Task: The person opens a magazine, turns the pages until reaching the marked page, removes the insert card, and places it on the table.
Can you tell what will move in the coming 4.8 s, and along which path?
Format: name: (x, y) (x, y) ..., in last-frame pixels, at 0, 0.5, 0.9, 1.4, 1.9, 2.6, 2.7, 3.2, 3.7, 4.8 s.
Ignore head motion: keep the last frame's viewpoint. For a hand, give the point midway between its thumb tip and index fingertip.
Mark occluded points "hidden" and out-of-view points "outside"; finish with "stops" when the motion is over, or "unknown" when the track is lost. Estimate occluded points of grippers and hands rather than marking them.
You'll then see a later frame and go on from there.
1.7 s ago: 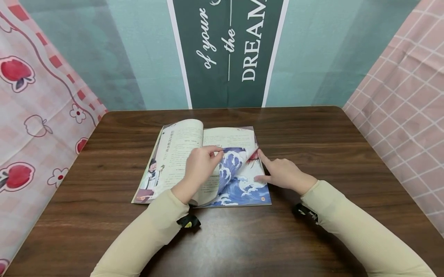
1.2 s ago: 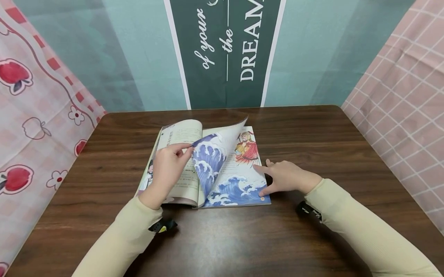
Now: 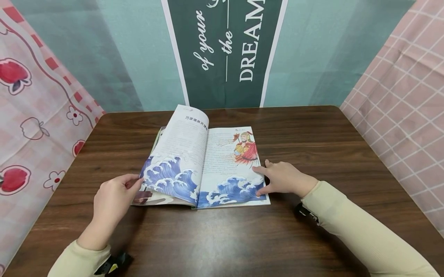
left hand: (142, 181) (140, 191) (140, 183) (221, 171) (251, 164) (218, 156) (211, 154) (180, 157) (152, 172) (138, 203)
right hand: (260, 183) (264, 174) (264, 172) (262, 171) (263, 170) (261, 161) (260, 164) (260, 174) (260, 181) (260, 182)

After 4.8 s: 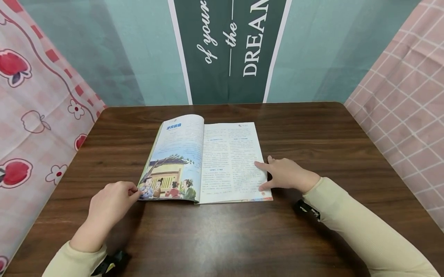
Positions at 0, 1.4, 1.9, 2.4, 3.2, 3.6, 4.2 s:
left hand: (141, 197) (249, 163) (249, 157) (216, 148) (168, 154) (146, 164) (139, 190)
right hand: (263, 178) (268, 167) (264, 163) (264, 171) (264, 179) (262, 178) (267, 169)

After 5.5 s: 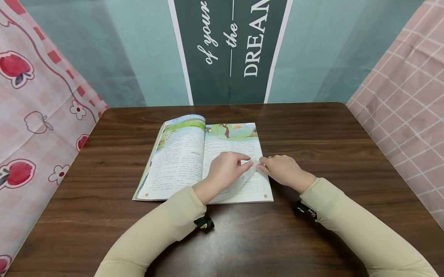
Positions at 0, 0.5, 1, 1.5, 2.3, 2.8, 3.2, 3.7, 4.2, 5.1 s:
left hand: (256, 162) (241, 154) (220, 149) (185, 154) (140, 173) (139, 186) (142, 190) (139, 199) (162, 179) (256, 163)
right hand: (266, 168) (265, 160) (264, 166) (264, 176) (265, 181) (265, 183) (264, 181) (265, 175) (267, 170) (268, 169)

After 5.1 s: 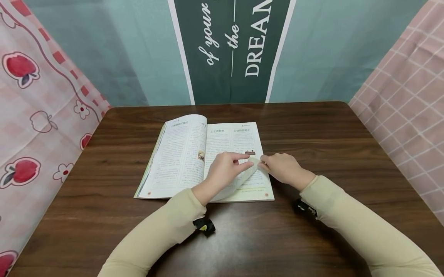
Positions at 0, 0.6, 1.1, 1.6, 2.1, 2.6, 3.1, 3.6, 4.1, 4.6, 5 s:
left hand: (256, 161) (215, 156) (166, 170) (145, 187) (147, 197) (163, 184) (209, 174) (230, 170) (250, 168) (258, 167) (248, 162)
right hand: (268, 168) (262, 168) (262, 184) (262, 185) (262, 184) (261, 175) (264, 172) (264, 172) (263, 171) (263, 171) (264, 161)

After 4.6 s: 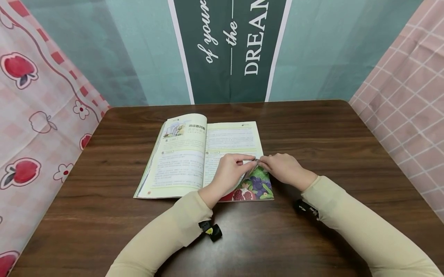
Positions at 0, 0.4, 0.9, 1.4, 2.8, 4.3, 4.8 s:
left hand: (261, 162) (250, 156) (211, 147) (172, 163) (149, 184) (265, 159) (250, 152)
right hand: (266, 167) (267, 158) (266, 167) (268, 170) (266, 174) (269, 166) (267, 159)

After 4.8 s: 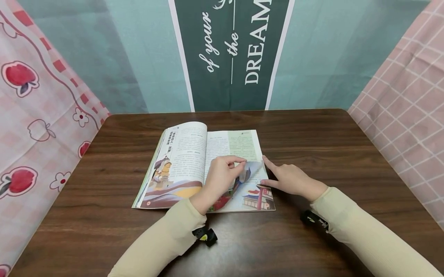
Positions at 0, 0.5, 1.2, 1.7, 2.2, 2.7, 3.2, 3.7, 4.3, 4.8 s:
left hand: (250, 164) (204, 156) (142, 181) (141, 196) (144, 194) (202, 183) (267, 180) (258, 172) (173, 158) (139, 177)
right hand: (267, 170) (268, 179) (268, 188) (269, 192) (269, 184) (269, 179) (268, 179) (268, 171) (268, 188) (268, 192)

